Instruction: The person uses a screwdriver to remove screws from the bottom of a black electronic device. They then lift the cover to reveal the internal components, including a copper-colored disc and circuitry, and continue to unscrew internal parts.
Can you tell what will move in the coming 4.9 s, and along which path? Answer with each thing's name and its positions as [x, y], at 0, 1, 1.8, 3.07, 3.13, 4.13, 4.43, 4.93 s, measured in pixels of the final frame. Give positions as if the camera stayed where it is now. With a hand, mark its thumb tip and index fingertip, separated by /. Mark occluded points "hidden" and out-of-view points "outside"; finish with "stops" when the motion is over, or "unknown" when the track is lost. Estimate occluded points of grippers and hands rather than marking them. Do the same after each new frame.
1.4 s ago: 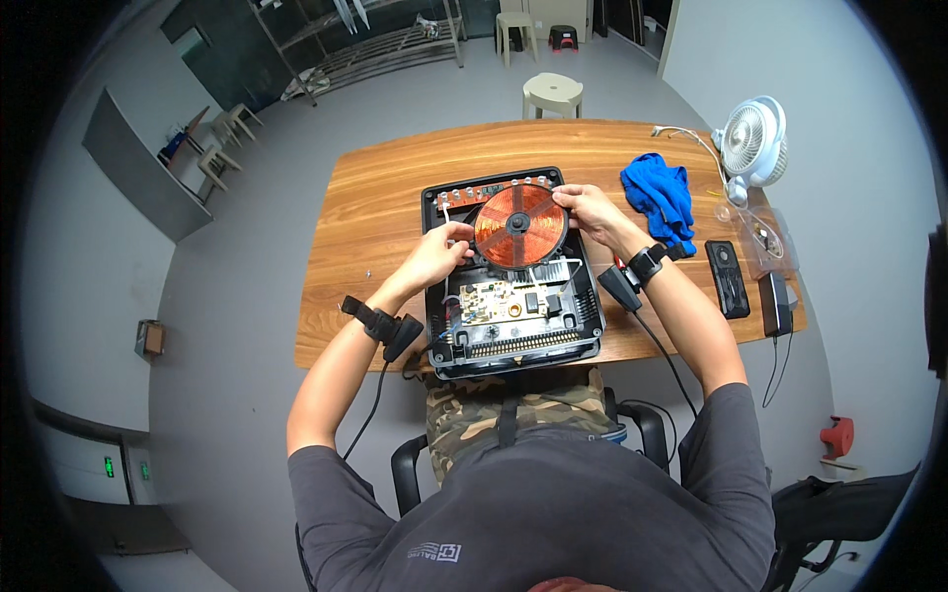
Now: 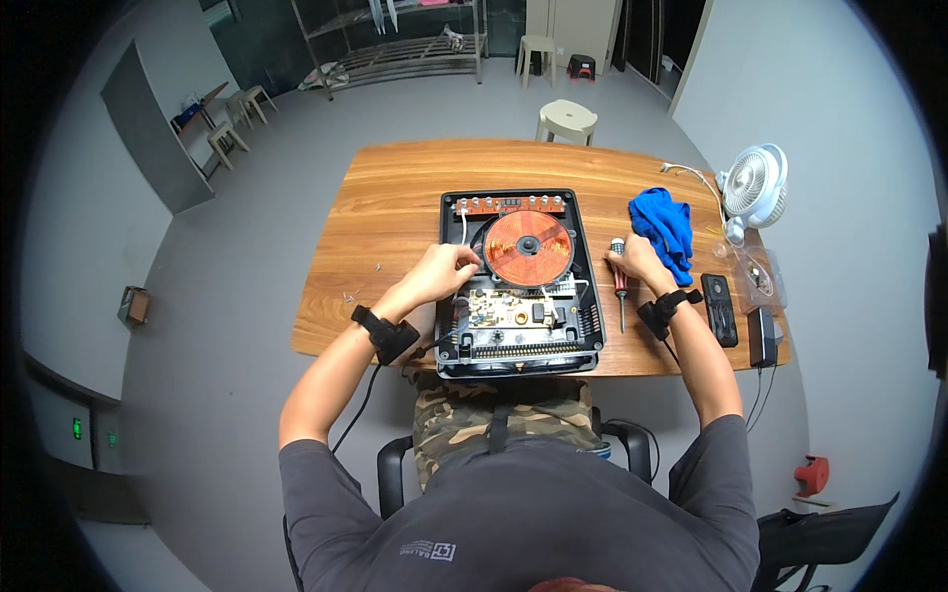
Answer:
red screwdriver with white cap: [619, 272] [471, 239] [463, 251] [443, 244] [444, 242] [434, 247] [435, 242] [444, 233]
left hand: [474, 268]/[476, 261] [476, 276]/[472, 264] [473, 283]/[469, 274] [464, 268]/[453, 255] [465, 265]/[454, 253] [456, 277]/[446, 273] [465, 270]/[454, 256] [466, 269]/[458, 253]
right hand: [605, 253]/[625, 253] [468, 252]/[467, 222] [452, 257]/[469, 234] [444, 247]/[459, 229] [442, 247]/[457, 229] [439, 259]/[452, 234] [446, 254]/[448, 226] [444, 251]/[455, 219]

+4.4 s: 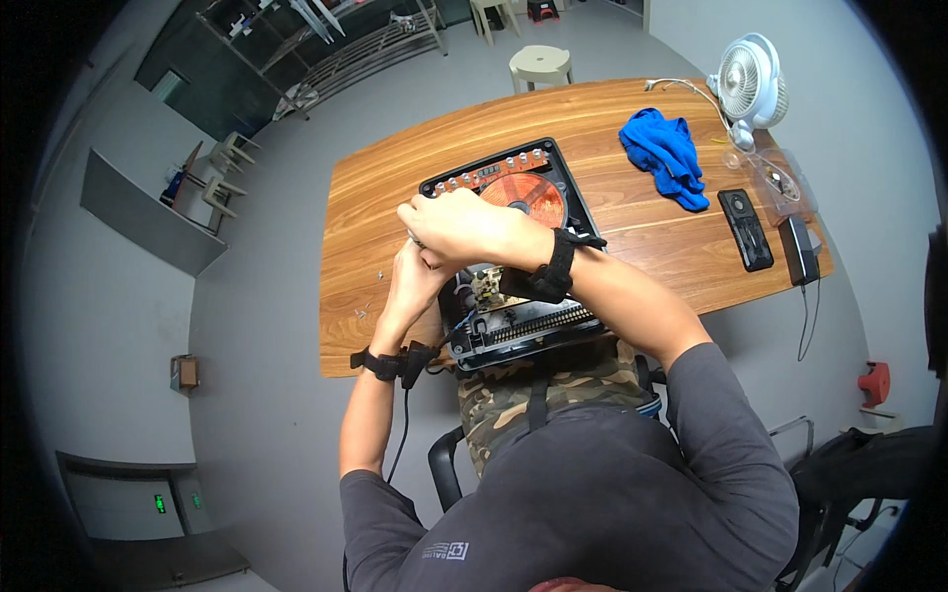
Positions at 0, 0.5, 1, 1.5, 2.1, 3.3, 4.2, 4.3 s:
red screwdriver with white cap: [416, 240] [422, 229] [426, 230] [423, 231] [424, 232] [434, 211] [445, 266] [445, 266]
left hand: [457, 258]/[443, 246] [458, 256]/[446, 242] [458, 257]/[446, 243] [458, 262]/[445, 245] [458, 264]/[444, 259] [396, 265]/[395, 266] [453, 292]/[451, 282] [455, 293]/[452, 282]
right hand: [427, 250]/[421, 222] [425, 249]/[425, 212] [425, 248]/[427, 208] [426, 246]/[431, 213] [425, 245]/[430, 216] [423, 237]/[429, 199] [438, 287]/[432, 252] [439, 287]/[433, 252]

